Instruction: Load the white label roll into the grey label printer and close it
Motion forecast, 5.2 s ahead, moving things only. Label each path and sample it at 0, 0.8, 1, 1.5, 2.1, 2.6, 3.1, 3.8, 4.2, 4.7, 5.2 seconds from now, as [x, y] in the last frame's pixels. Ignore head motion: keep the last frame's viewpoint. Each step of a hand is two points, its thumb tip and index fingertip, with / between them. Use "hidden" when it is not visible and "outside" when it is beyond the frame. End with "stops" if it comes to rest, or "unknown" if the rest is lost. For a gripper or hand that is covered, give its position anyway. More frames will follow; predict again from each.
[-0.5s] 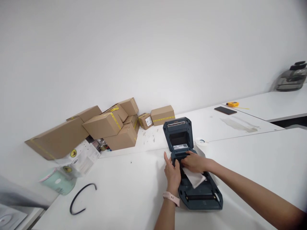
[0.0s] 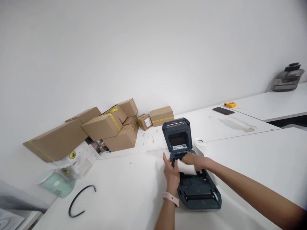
grey label printer: [190, 172] [189, 171] [190, 171] [189, 170] [190, 172] [188, 171] [188, 172] [188, 171] [192, 177] [195, 181] [194, 180]
thick white label roll: [200, 146] [200, 146] [200, 146] [200, 146] [196, 155] [187, 167] [187, 167] [187, 168] [187, 168] hidden hidden
thin white paper roll with black core: [187, 167] [220, 166] [216, 168] [214, 167] stops
left hand: [175, 160]/[164, 153] [174, 160]/[165, 153] [175, 160]/[166, 154] [174, 159]/[166, 152] [175, 160]/[176, 159] [174, 161]/[176, 161] [174, 162]/[176, 160] [175, 161]/[176, 159] [168, 165]/[167, 161] [185, 181]/[175, 171] [186, 182]/[180, 173]
right hand: [190, 169]/[186, 170] [225, 163]/[215, 157] [219, 165]/[210, 160] [207, 150]/[205, 139] [205, 166]/[190, 152] [196, 178]/[183, 163] unknown

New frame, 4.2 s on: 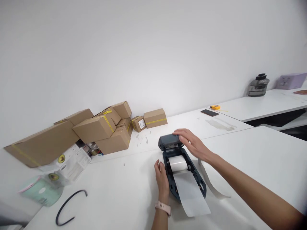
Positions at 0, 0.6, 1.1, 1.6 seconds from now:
grey label printer: [180, 169] [184, 174] stops
left hand: [160, 162]/[160, 159] [175, 174]/[167, 167] [176, 175]/[172, 168] [182, 207]/[176, 202]
right hand: [181, 137]/[173, 135] [196, 178]/[193, 166] [197, 178]/[197, 165] [201, 182]/[193, 169]

